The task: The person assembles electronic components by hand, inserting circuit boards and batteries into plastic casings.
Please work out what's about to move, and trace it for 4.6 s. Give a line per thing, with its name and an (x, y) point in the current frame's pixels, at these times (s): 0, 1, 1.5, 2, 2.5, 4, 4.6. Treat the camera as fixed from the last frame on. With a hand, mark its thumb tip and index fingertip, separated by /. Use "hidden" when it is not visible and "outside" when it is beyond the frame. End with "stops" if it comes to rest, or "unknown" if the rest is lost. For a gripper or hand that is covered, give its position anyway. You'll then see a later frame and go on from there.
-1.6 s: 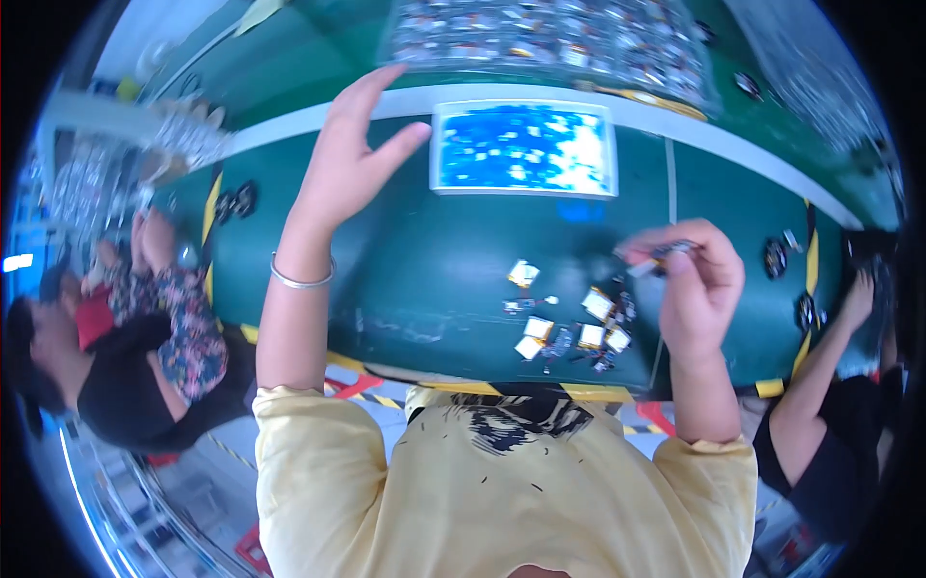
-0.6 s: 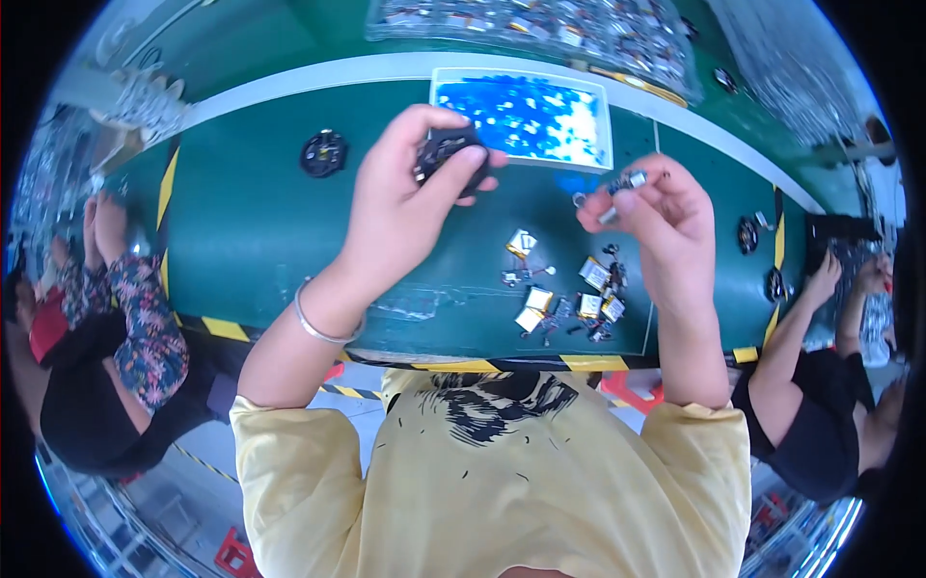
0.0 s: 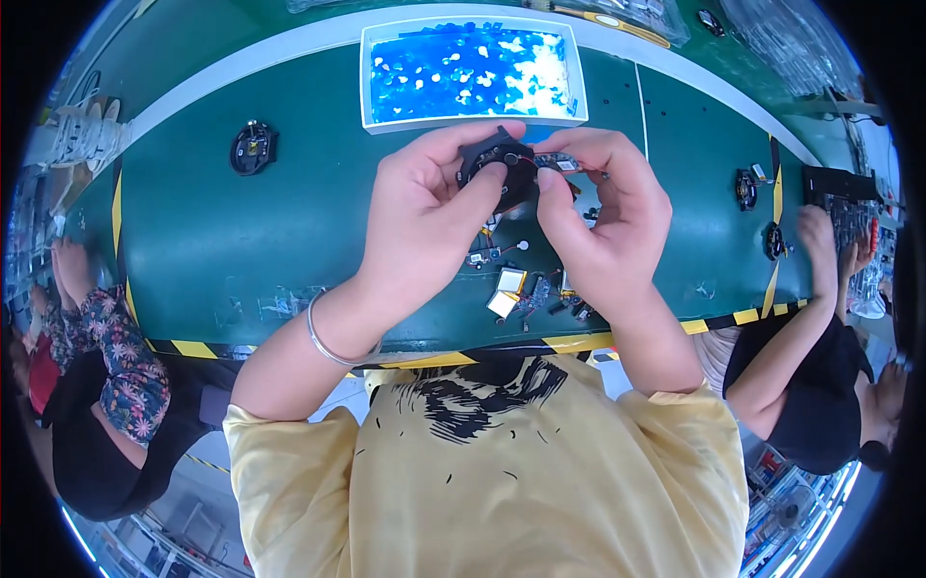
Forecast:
round black plastic casing: (499, 171) (479, 171) (491, 186) (491, 194) (491, 189) (485, 207) (468, 198)
blue circuit board with wired battery: (557, 163) (534, 161) (542, 149) (539, 161) (540, 153) (486, 154) (455, 134)
left hand: (502, 167)/(519, 126) (492, 161)/(509, 144) (490, 165)/(512, 154) (487, 174)/(510, 164) (488, 167)/(509, 155) (511, 188)/(513, 172) (482, 150)/(484, 147)
right hand: (542, 177)/(562, 165) (526, 176)/(540, 164) (538, 173)/(544, 167) (550, 191)/(553, 183) (571, 176)/(556, 153) (539, 191)/(542, 180) (544, 169)/(542, 144)

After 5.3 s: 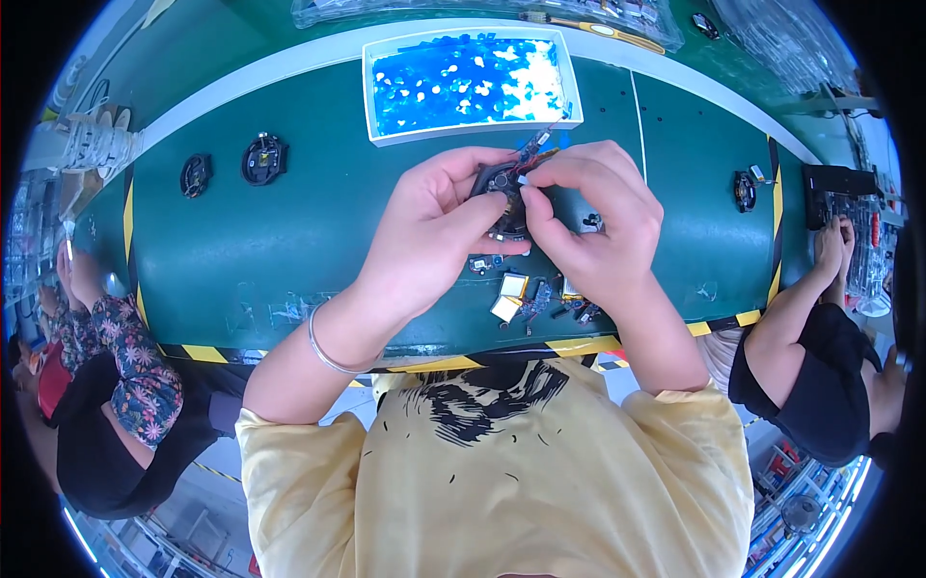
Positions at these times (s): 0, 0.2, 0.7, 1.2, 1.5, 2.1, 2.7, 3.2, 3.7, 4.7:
round black plastic casing: (503, 199) (500, 201) (501, 197) (495, 216) (568, 167) (736, 226) stops
round black plastic casing: (263, 159) (263, 159) (263, 159) (263, 159) (263, 159) (263, 159) (263, 159) (263, 159) (263, 159) (272, 136)
blue circuit board with wired battery: (535, 147) (533, 150) (520, 143) (525, 165) (615, 159) (752, 232) stops
blue circuit board with wired battery: (486, 263) (486, 263) (486, 263) (486, 263) (486, 263) (517, 223) (518, 230) (516, 207) (497, 209) (570, 174)
left hand: (502, 197)/(518, 156) (501, 201)/(518, 157) (498, 179)/(514, 156) (515, 194)/(522, 186) (481, 177)/(486, 152) (486, 235)/(490, 225) (515, 216)/(523, 208) (501, 204)/(508, 199) (497, 185)/(501, 182) (293, 132)/(283, 113)
right hand: (534, 190)/(542, 180) (530, 189)/(536, 179) (553, 182)/(545, 168) (527, 177)/(525, 154) (623, 170)/(628, 155) (545, 213)/(538, 187) (524, 190)/(512, 173) (530, 192)/(534, 179) (589, 110)/(577, 82) (566, 175)/(561, 154)

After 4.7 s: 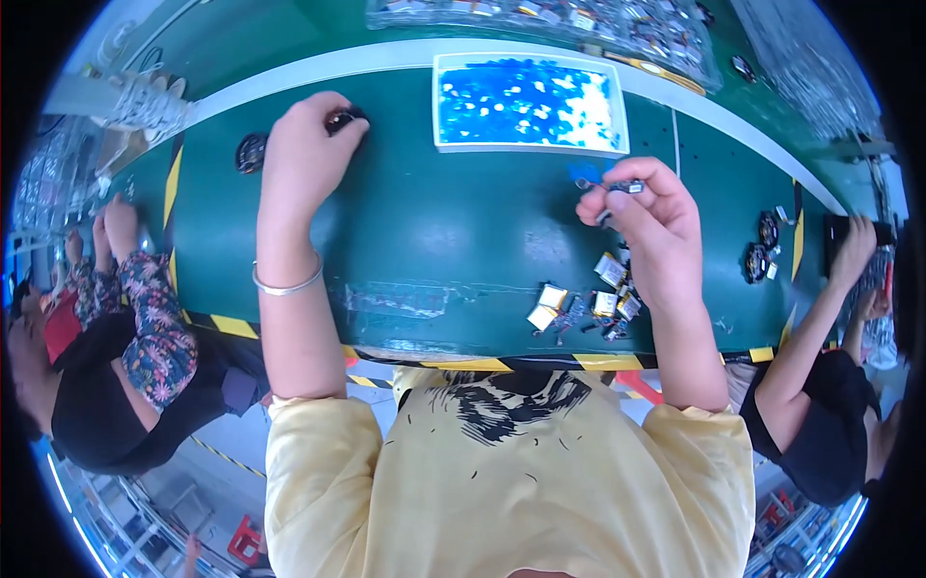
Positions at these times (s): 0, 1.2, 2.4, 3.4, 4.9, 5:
round black plastic casing: (344, 123) (549, 190) (541, 233) (530, 217) (552, 210) (552, 210)
blue circuit board with wired battery: (619, 194) (599, 191) (570, 192) (544, 165) (586, 168) (586, 168)
left hand: (363, 123)/(354, 104) (553, 193)/(564, 164) (561, 229)/(566, 209) (554, 194)/(555, 184) (556, 204)/(575, 174) (556, 203)/(576, 175)
right hand: (612, 197)/(610, 177) (574, 200)/(585, 189) (586, 195)/(586, 175) (586, 183)/(588, 176) (577, 201)/(582, 189) (576, 200)/(582, 188)

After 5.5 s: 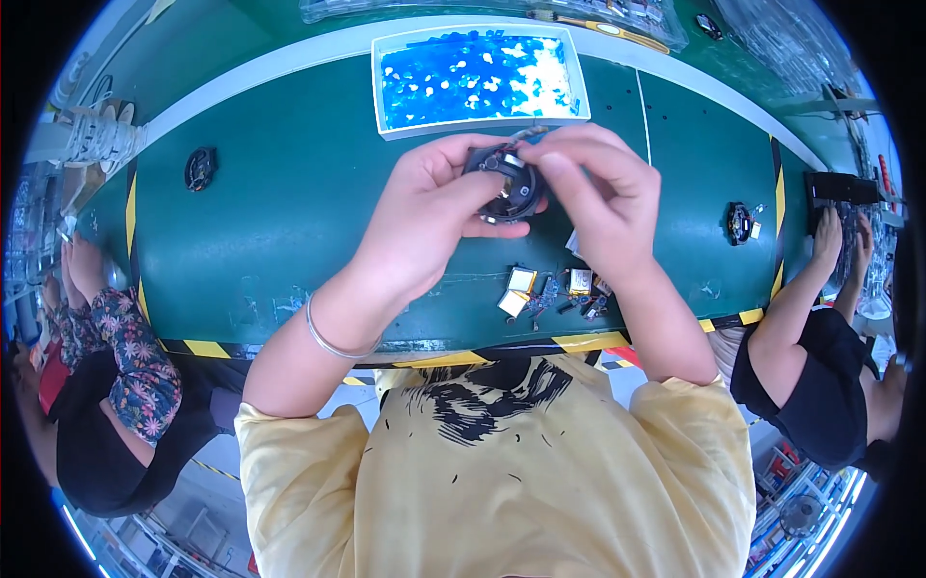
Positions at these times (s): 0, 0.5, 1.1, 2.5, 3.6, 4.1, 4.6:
round black plastic casing: (503, 184) (570, 216) (716, 193) stops
blue circuit board with wired battery: (528, 136) (595, 178) (738, 197) stops
blue circuit board with wired battery: (515, 302) (515, 302) (538, 235) (479, 177) (522, 220) (500, 202) (538, 188)
blue circuit board with wired battery: (525, 282) (525, 282) (557, 264) (500, 214) (529, 201) stops
left hand: (502, 173)/(524, 147) (554, 245)/(553, 215) (521, 244)/(522, 236) (455, 132)/(474, 138) (517, 198)/(523, 203) (501, 177)/(510, 183) (418, 128)/(409, 116)
right hand: (537, 166)/(535, 156) (608, 189)/(612, 172) (569, 179)/(563, 155) (506, 200)/(504, 183) (539, 187)/(543, 174) (584, 115)/(574, 83) (545, 189)/(544, 173)

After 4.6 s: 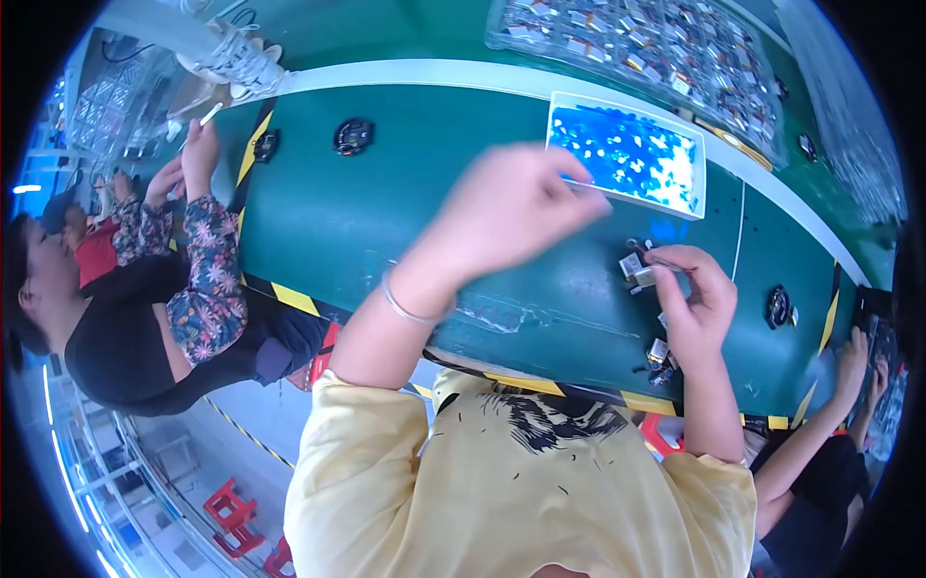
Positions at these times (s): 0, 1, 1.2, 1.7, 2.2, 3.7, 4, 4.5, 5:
round black plastic casing: (353, 136) (628, 238) (629, 242) (628, 244) (631, 250) (626, 279) (623, 275) (622, 267) (609, 262)
blue circuit board with wired battery: (654, 266) (700, 263) (695, 268) (686, 270) (689, 273) (659, 226) (647, 219) (650, 214) (632, 211)
left hand: (578, 187)/(570, 172) (631, 237)/(649, 215) (633, 244)/(654, 222) (630, 246)/(651, 224) (643, 256)/(655, 234) (647, 241)/(652, 247) (643, 237)/(649, 233) (643, 244)/(645, 235) (631, 228)/(632, 227)
right hand: (656, 267)/(660, 255) (670, 260)/(680, 244) (663, 260)/(672, 249) (661, 260)/(671, 255) (663, 261)/(674, 256) (658, 263)/(664, 244) (658, 265)/(666, 246) (669, 250)/(676, 241) (670, 258)/(679, 242)

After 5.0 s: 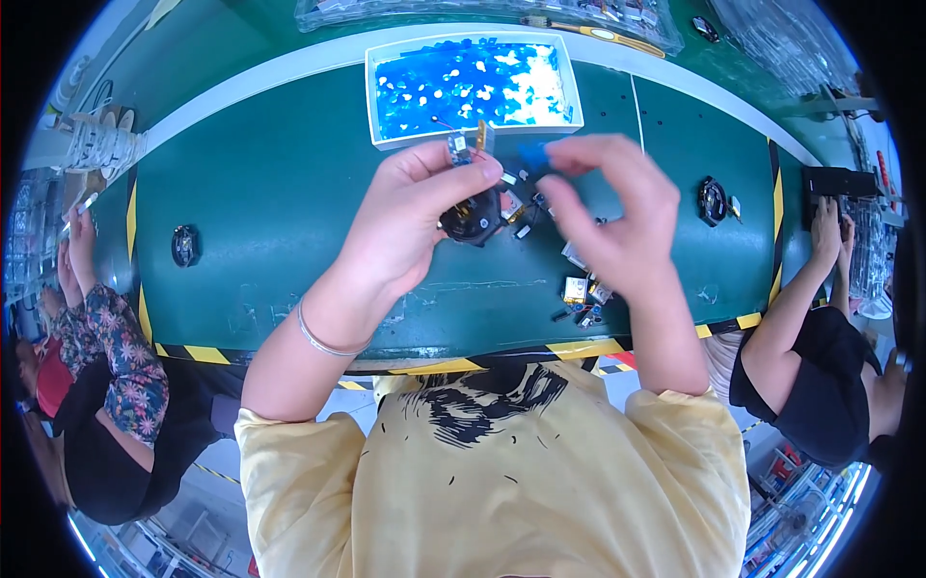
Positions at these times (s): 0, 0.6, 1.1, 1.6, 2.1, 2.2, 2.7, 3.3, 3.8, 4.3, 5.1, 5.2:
round black plastic casing: (472, 212) (502, 206) (508, 206) (505, 215) (504, 202) (500, 199) (595, 240) (726, 198) (726, 198) (726, 198) hidden hidden
blue circuit board with wired battery: (466, 144) (515, 143) (543, 152) (539, 151) (517, 144) (510, 144) (609, 178) (733, 176) hidden hidden hidden hidden
blue circuit board with wired battery: (518, 211) (518, 211) (518, 211) (518, 211) (518, 211) (518, 211) (527, 202) (542, 225) (530, 231) (528, 235) (527, 245) (533, 249)
left hand: (488, 164)/(492, 163) (503, 189)/(523, 162) (518, 201)/(532, 156) (518, 206)/(535, 157) (505, 188)/(521, 156) (500, 176)/(521, 156) (534, 216)/(537, 197) (531, 228)/(522, 214) (522, 216)/(531, 217) (519, 209)/(529, 214) (527, 215)/(529, 225) (531, 216)/(533, 227)
right hand: (550, 184)/(552, 161) (558, 187)/(560, 168) (537, 195)/(540, 181) (539, 197)/(544, 189) (544, 187)/(540, 178) (566, 179)/(555, 168) (609, 188)/(611, 168) (569, 194)/(554, 162) (533, 201)/(525, 188) (546, 188)/(541, 171) (533, 202)/(529, 190) (540, 203)/(533, 190)

